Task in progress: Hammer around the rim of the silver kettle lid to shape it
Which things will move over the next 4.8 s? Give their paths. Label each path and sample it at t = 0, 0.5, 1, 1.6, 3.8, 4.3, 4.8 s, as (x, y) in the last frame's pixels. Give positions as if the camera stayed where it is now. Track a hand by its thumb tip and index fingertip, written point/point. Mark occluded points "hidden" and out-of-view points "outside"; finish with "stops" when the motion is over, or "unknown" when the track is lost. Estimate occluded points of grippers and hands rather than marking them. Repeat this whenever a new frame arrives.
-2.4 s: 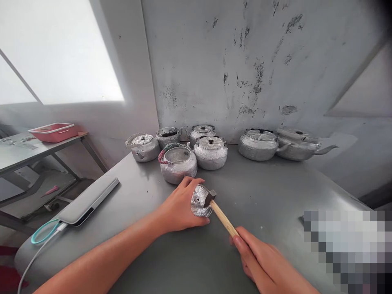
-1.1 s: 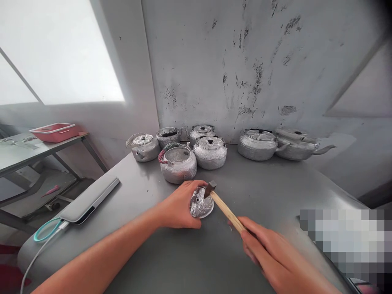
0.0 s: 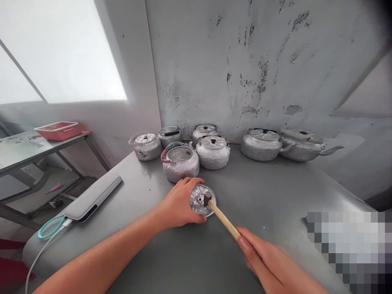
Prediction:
left hand: (206, 220)/(206, 184) (205, 219)/(205, 184) (205, 219)/(205, 184) (204, 218)/(204, 184) (199, 215)/(209, 183) stops

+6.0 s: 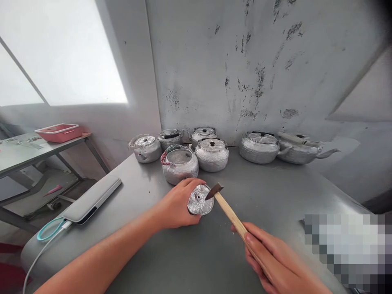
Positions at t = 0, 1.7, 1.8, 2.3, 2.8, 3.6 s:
small hammer with wooden handle: (237, 224) hidden (226, 230) (226, 228) (228, 224) (245, 209)
left hand: (198, 216)/(208, 185) (202, 215)/(204, 183) (202, 215)/(204, 184) (202, 215)/(201, 184) (201, 216)/(201, 185) (208, 224)/(207, 187)

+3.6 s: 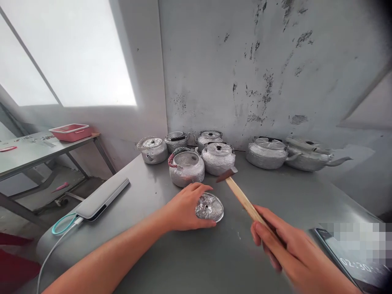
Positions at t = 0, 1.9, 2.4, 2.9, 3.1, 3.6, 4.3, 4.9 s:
silver kettle lid: (209, 208) (209, 208) (210, 208) (209, 209) (209, 208) (212, 215) (211, 213) (213, 216)
small hammer with wooden handle: (253, 213) hidden (248, 227) (255, 228) (257, 230) (262, 234) (257, 245) (257, 244)
left hand: (215, 226)/(214, 190) (215, 227)/(213, 191) (211, 228)/(214, 192) (211, 229)/(214, 190) (211, 228)/(214, 190) (216, 240)/(219, 191) stops

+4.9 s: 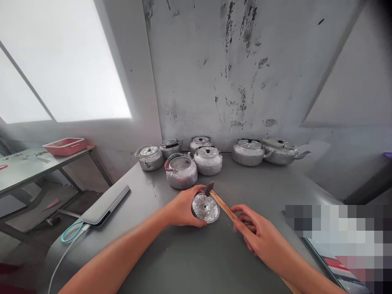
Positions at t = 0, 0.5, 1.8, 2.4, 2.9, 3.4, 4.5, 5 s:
small hammer with wooden handle: (239, 224) (239, 224) (230, 213) (229, 214) (238, 214) (230, 217) stops
left hand: (206, 226)/(207, 187) (204, 226)/(208, 188) (239, 246)/(223, 218) (214, 221)/(197, 207) (216, 225)/(201, 198) (214, 221)/(199, 200) stops
right hand: (234, 216)/(231, 214) (233, 215)/(230, 215) (227, 215)/(232, 229) (227, 215)/(235, 231) (228, 214)/(229, 208) (228, 217)/(223, 209) (227, 217)/(221, 210) (226, 217)/(220, 207)

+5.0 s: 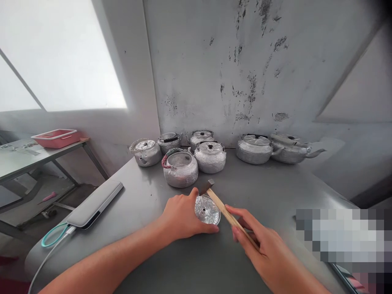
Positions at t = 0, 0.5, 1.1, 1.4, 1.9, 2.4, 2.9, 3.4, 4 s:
silver kettle lid: (207, 212) (208, 212) (209, 212) (209, 213) (210, 214) (210, 217) stops
small hammer with wooden handle: (235, 224) (241, 222) (242, 223) (243, 221) (240, 223) (237, 225) (238, 228) (235, 228) (236, 224)
left hand: (219, 230)/(199, 202) (220, 230)/(198, 201) (224, 233)/(200, 196) (219, 237)/(205, 190) (219, 241)/(211, 195) (219, 247)/(210, 202) (222, 247)/(207, 205) stops
right hand: (233, 226)/(224, 213) (237, 223)/(231, 209) (240, 221)/(231, 220) (243, 218)/(234, 219) (240, 224)/(232, 220) (236, 224)/(230, 223) (236, 228)/(233, 241) (235, 227)/(232, 244) (235, 226)/(241, 250)

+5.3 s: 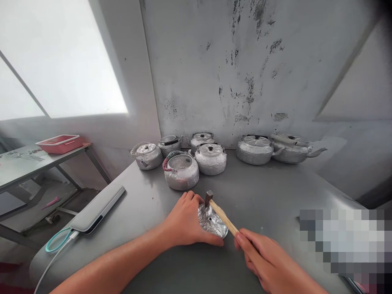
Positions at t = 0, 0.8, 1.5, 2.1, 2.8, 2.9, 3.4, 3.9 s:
left hand: (225, 248)/(206, 206) (225, 250)/(205, 206) (225, 250)/(206, 206) (222, 247)/(206, 206) (214, 250)/(209, 206) (214, 250)/(210, 205) (218, 245)/(208, 205) (219, 244)/(205, 205)
right hand: (235, 230)/(239, 255) (236, 230)/(241, 255) (231, 237)/(242, 261) (231, 235)/(234, 258) (240, 229)/(248, 256) (238, 236)/(246, 259) (237, 238)/(243, 261) (235, 236)/(241, 258)

